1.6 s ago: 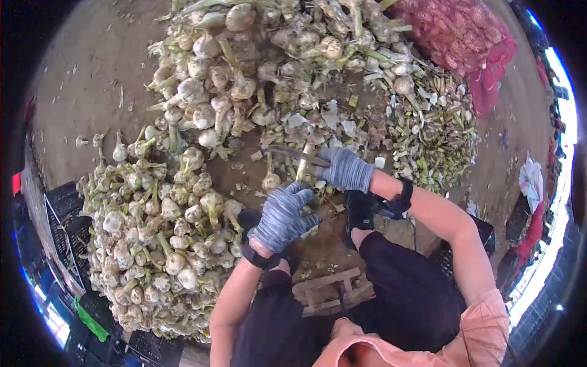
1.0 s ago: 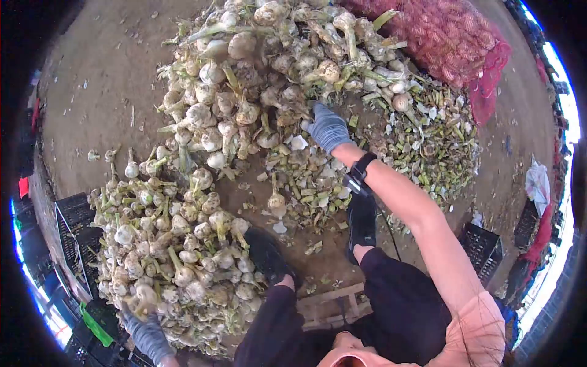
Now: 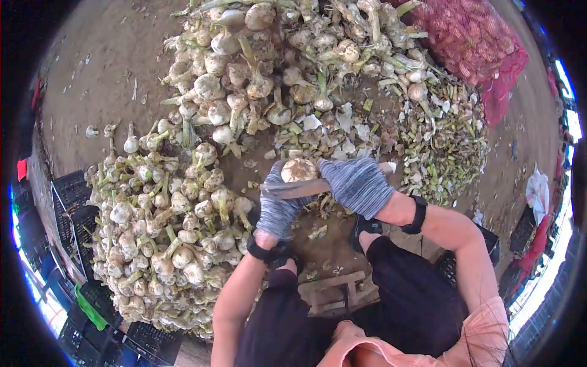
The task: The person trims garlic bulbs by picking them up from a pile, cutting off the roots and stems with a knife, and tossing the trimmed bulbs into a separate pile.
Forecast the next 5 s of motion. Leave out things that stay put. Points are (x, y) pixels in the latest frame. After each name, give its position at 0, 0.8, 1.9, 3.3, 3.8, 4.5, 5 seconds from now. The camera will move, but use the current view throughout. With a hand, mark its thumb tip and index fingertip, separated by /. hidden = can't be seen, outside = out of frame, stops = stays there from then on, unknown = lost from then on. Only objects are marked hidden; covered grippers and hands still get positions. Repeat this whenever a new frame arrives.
knife: (298, 189) (317, 153) hidden (291, 188) (299, 173) (308, 156) (322, 114)
garlic bulb with brown roots: (299, 172) (315, 187) hidden hidden hidden hidden hidden
small garlic bulb with green stem: (323, 104) (323, 104) (325, 110) (292, 174) (302, 185) (306, 183) (170, 228)
left hand: (304, 174)/(299, 160) (335, 213)/(329, 198) (253, 222)/(223, 189) (297, 183)/(291, 168) (324, 198)/(304, 168) (329, 215)/(325, 197) (210, 237)/(201, 230)
right hand: (332, 179)/(325, 165) (329, 169)/(334, 165) (329, 114)/(331, 103) (325, 174)/(319, 162) (356, 164)/(356, 151) (323, 172)/(325, 166) (311, 134)/(307, 118)

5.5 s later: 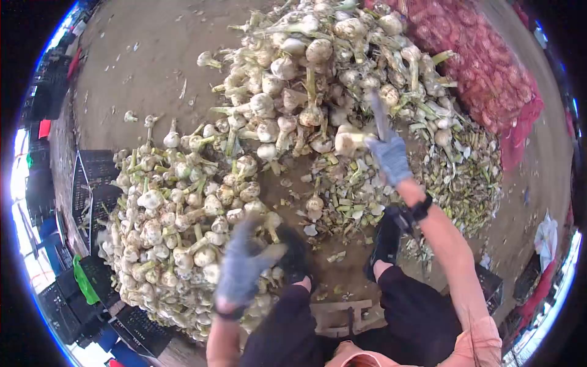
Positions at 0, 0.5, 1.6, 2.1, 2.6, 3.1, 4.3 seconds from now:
knife: (379, 115) (357, 176) (372, 198) (362, 180) (346, 218) (341, 233) (357, 212)
large garlic bulb: (348, 140) (328, 196) (333, 213) (342, 206) (332, 208) (342, 215) (347, 217)
left hand: (284, 248)/(257, 215) (346, 213)/(325, 180) (352, 229)/(335, 201) (352, 224)/(338, 194) (343, 219)/(333, 199) (336, 216)/(340, 204) (346, 240)/(358, 231)
right hand: (368, 138)/(368, 134) (360, 194)/(365, 187) (378, 205)/(378, 195) (355, 204)/(349, 202) (365, 219)/(364, 204) (368, 221)/(364, 210) (363, 218)/(360, 209)

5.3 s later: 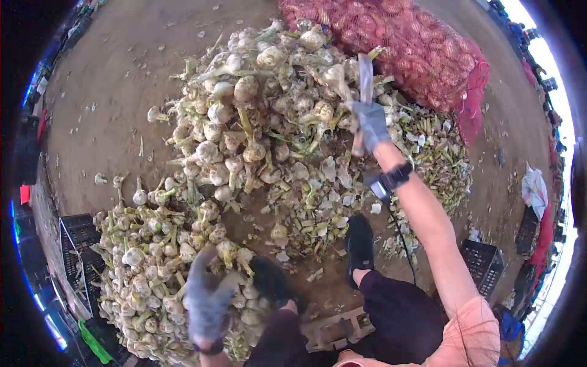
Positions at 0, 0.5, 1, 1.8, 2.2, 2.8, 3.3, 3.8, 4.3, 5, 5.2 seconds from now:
knife: (365, 84) (314, 200) (295, 234) (317, 206) (352, 135) (374, 113) (319, 209) (299, 230) (316, 209) (311, 137) (310, 117)
tan garlic bulb: (336, 76) (284, 215) (293, 224) (299, 233) (179, 281) hidden hidden hidden hidden hidden hidden
white garlic bulb: hidden hidden hidden hidden hidden (331, 101) (290, 216) (295, 221) (301, 231) hidden hidden
left hand: (240, 278)/(214, 251) (306, 226)/(286, 204) (306, 234)/(302, 221) (308, 240)/(305, 236) (198, 284)/(193, 283) (283, 247)/(262, 217) (310, 222)/(292, 204) (309, 236)/(299, 222) (320, 248)/(311, 240) (166, 314)/(153, 303) (155, 315)/(132, 301)
right hand: (348, 104)/(347, 107) (317, 217)/(318, 211) (322, 225)/(317, 215) (324, 221)/(326, 215) (338, 146)/(345, 137) (358, 132)/(351, 133) (328, 215)/(325, 198) (329, 216)/(321, 206) (325, 222)/(327, 216) (342, 130)/(347, 114) (325, 125)/(323, 103)

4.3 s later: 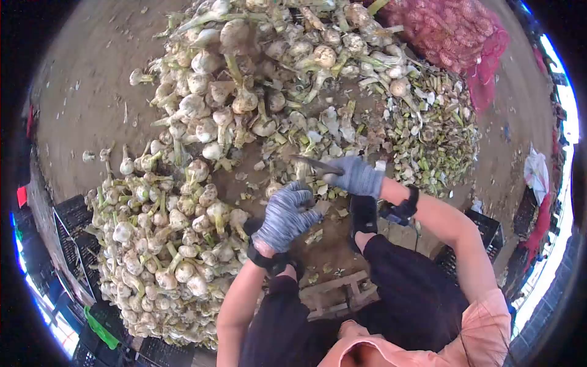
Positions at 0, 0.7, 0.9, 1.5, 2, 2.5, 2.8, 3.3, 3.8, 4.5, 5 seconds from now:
knife: (316, 164) (311, 82) (309, 61) (302, 125) (310, 124) (300, 150) (309, 144) (336, 140) (327, 143) (289, 189) (354, 150)
garlic bulb with dirty base: (324, 56) (324, 56) (325, 51) (297, 166) (256, 180) (79, 283) hidden hidden hidden hidden hidden
garlic bulb with long stem: (223, 117) (223, 117) (223, 117) (223, 117) (223, 117) (223, 117) (223, 117) (223, 117) (230, 142) (285, 175) (293, 182)
left hand: (321, 210)/(310, 201) (158, 292)/(143, 282) (147, 294)/(123, 283) (297, 182)/(299, 147) (268, 188)/(258, 168) (76, 296)/(76, 278) (71, 257)/(66, 244) (226, 145)/(209, 126) (243, 149)/(222, 128) (300, 190)/(285, 170) (315, 193)/(295, 172)
right hand: (327, 179)/(329, 173) (346, 75)/(352, 59) (327, 70)/(325, 46) (308, 158)/(311, 156) (313, 147)/(320, 160) (307, 171)/(312, 179) (315, 172)/(319, 173) (340, 167)/(342, 165) (336, 171)/(337, 161) (320, 179)/(312, 167) (370, 159)/(369, 145)

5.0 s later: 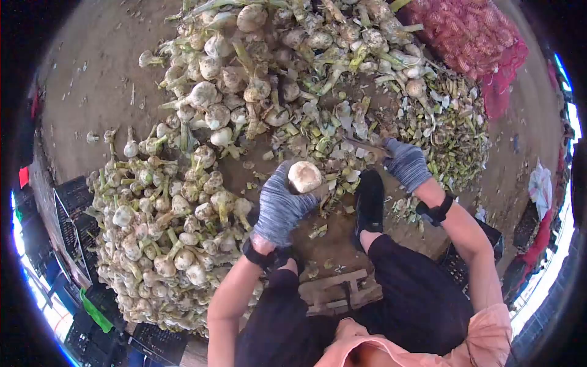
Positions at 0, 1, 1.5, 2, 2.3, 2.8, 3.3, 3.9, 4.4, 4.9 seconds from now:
knife: (367, 147) (359, 161) (325, 185) (366, 165) (337, 173) hidden hidden (292, 133) (299, 187) (361, 153)
garlic bulb with long stem: (305, 176) (315, 179) (319, 174) (319, 186) (318, 189) (200, 224) hidden hidden hidden hidden
brownish garlic bulb with long stem: (257, 89) (257, 89) (257, 89) (257, 89) (257, 89) (257, 89) (257, 86) (280, 163) (296, 171) (312, 178)
left hand: (326, 189)/(307, 166) (333, 194)/(318, 173) (334, 193)/(322, 174) (338, 197)/(324, 167) (320, 206)/(332, 197) (218, 234)/(225, 228) (193, 260)/(171, 231) (305, 182)/(270, 147) (312, 184)/(302, 162) (331, 197)/(304, 159)
right hand: (383, 158)/(382, 144) (376, 168)/(377, 161) (355, 178)/(348, 164) (369, 167)/(371, 158) (344, 177)/(344, 167) (347, 158)/(347, 147) (266, 102)/(255, 82) (304, 166)/(305, 141) (339, 176)/(331, 160) (368, 159)/(371, 151)

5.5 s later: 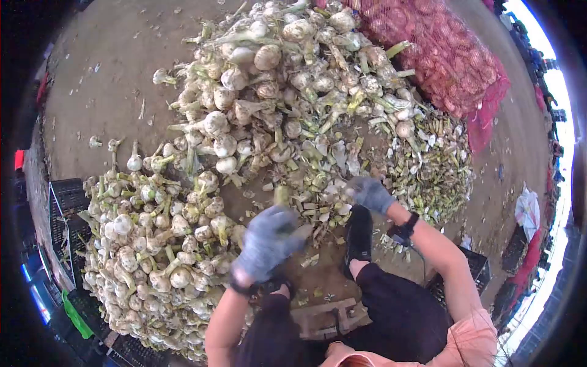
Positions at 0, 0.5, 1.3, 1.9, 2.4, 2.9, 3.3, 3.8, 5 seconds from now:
knife: (310, 149) (271, 118) (300, 216) (329, 220) (353, 201) (327, 203) (300, 205) hidden (395, 115)
brownish garlic bulb with long stem: (280, 218) (119, 290) hidden hidden hidden hidden hidden hidden hidden
round garlic bulb: (280, 152) (278, 149) (297, 200) (315, 213) (317, 224) (305, 220) (296, 218) (190, 244) hidden
left hand: (306, 232)/(295, 227) (132, 288)/(110, 275) (313, 213)/(293, 187) (333, 225)/(318, 207) (334, 242)/(315, 214) (322, 236)/(322, 228) (314, 239)/(310, 228) (220, 255)/(214, 249) (318, 190)/(313, 184)
right hand: (348, 192)/(349, 186) (290, 144)/(290, 129) (330, 211)/(328, 198) (349, 209)/(348, 200) (358, 205)/(357, 196) (354, 210)/(354, 204) (312, 211)/(311, 203) (361, 155)/(366, 149) (373, 138)/(375, 136)

